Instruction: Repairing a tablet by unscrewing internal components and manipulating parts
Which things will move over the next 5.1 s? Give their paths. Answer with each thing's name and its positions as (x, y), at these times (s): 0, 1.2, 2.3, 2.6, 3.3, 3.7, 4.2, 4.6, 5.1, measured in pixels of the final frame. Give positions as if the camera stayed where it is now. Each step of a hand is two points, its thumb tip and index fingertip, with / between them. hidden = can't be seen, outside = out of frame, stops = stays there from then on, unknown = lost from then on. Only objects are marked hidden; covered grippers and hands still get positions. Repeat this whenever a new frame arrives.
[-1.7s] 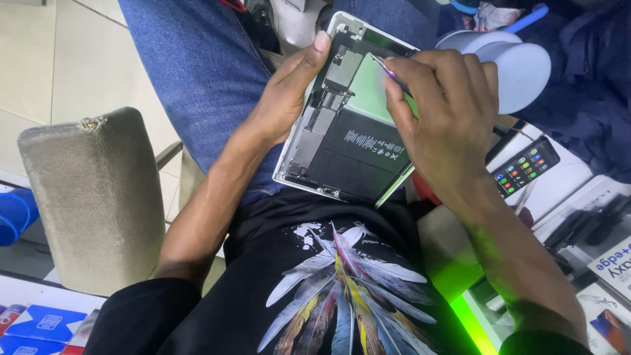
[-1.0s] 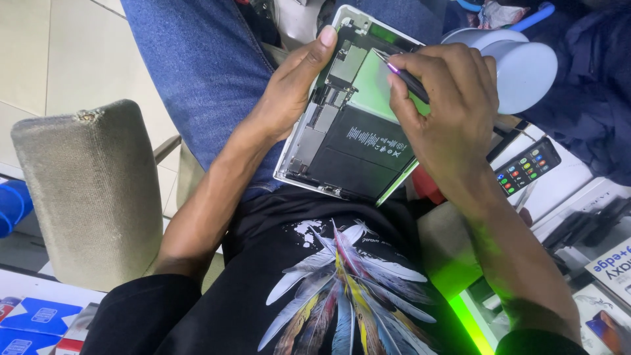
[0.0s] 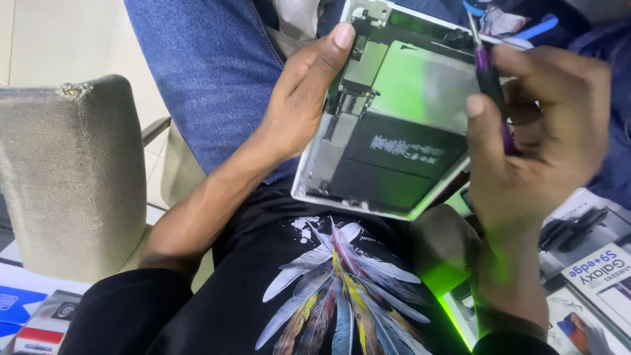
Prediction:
opened tablet: (396, 113) (406, 136) (391, 139) (387, 141) (389, 136) (391, 127) stops
purple and black screwdriver: (490, 87) (499, 42) (445, 58) (433, 62) (452, 63) (457, 51) (454, 46) (460, 46) (470, 48)
left hand: (346, 32)/(349, 85) (353, 55)/(411, 66) (383, 76)/(394, 77) (386, 78)/(398, 80) (386, 75)/(401, 76) (385, 64)/(392, 75) (382, 53)/(365, 81) (385, 55)/(382, 80) (383, 55)/(361, 83)
right hand: (479, 84)/(509, 62) (500, 33)/(568, 7) (458, 67)/(488, 69) (440, 83)/(478, 76) (450, 75)/(478, 56) (496, 57)/(481, 69) (462, 43)/(477, 42) (465, 46)/(482, 46) (479, 51)/(505, 15)

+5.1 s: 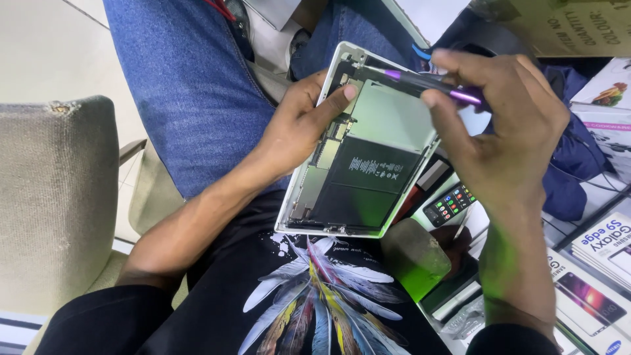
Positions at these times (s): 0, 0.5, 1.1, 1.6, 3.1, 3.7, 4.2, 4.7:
opened tablet: (363, 144) (357, 150) (357, 161) (351, 141) (316, 152) (320, 152) stops
purple and black screwdriver: (422, 83) (379, 117) hidden hidden (407, 129) (418, 124) (417, 124) (406, 124)
left hand: (356, 86)/(338, 109) (356, 92)/(349, 111) (353, 93)/(355, 105) (346, 82)/(350, 89) (347, 114)/(335, 111) (352, 128)/(344, 124) (369, 128)/(366, 116) (383, 129)/(385, 122)
right hand: (429, 86)/(445, 60) (378, 78)/(372, 76) outside outside/(549, 1) (395, 136)/(392, 134) (406, 125)/(399, 114) (405, 125)/(402, 116) (392, 127)/(394, 115)

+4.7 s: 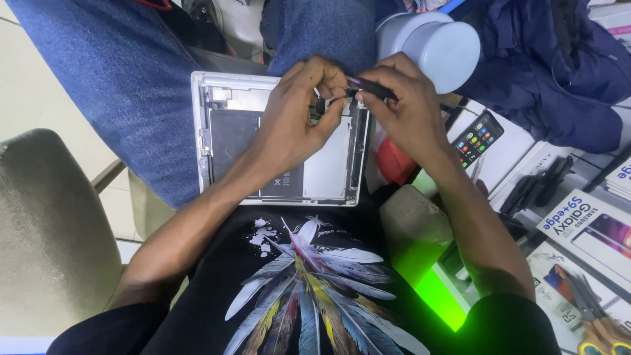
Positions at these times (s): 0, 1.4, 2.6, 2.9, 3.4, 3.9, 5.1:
purple and black screwdriver: (373, 88) (350, 78) (351, 82) (350, 80) (349, 77) stops
left hand: (340, 102)/(339, 94) (344, 112)/(331, 97) (338, 120)/(341, 105) (332, 118)/(315, 86) (332, 114)/(314, 79) (330, 107)/(315, 95) (328, 112)/(310, 100)
right hand: (358, 94)/(357, 81) (355, 93)/(357, 91) (345, 92)/(352, 91) (346, 91)/(350, 89) (349, 90)/(351, 89) (348, 90)/(352, 90) (349, 101)/(349, 94)

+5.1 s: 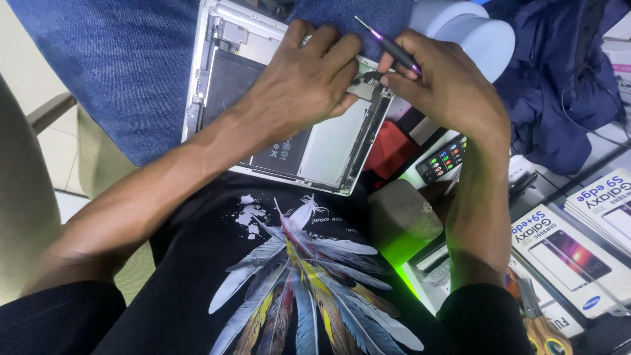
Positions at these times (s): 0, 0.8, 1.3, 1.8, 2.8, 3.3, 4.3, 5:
purple and black screwdriver: (393, 50) (384, 56) (380, 61) (381, 58) (387, 62) (398, 59) (397, 43) (406, 40)
left hand: (355, 88)/(342, 69) (361, 88)/(344, 62) (280, 15)/(268, 8) (218, 14)/(211, 30) (280, 68)/(279, 29) (279, 60)/(267, 37) (282, 65)/(277, 31) (269, 63)/(258, 45)
right hand: (383, 80)/(385, 72) (359, 86)/(376, 60) (362, 81)/(380, 70) (372, 77)/(375, 67) (369, 79)/(379, 75) (367, 78)/(377, 71) (360, 69)/(372, 56) (377, 62)/(381, 49)

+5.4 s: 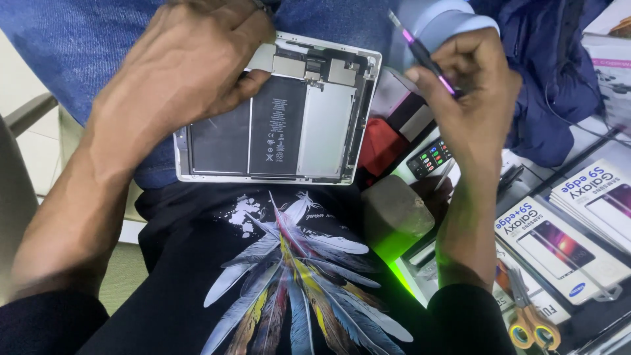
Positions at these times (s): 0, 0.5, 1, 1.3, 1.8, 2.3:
purple and black screwdriver: (424, 56) (420, 62) (421, 54) (422, 51) (406, 57) (397, 58)
left hand: (256, 68)/(250, 42) (260, 80)/(253, 43) (257, 79)/(251, 46) (254, 73)/(254, 41) (255, 76)/(250, 46) (253, 79)/(252, 43)
right hand: (407, 67)/(437, 57) (397, 59)/(414, 53) (408, 59)/(434, 28) (412, 55)/(437, 21) (393, 59)/(421, 28) (385, 57)/(411, 29)

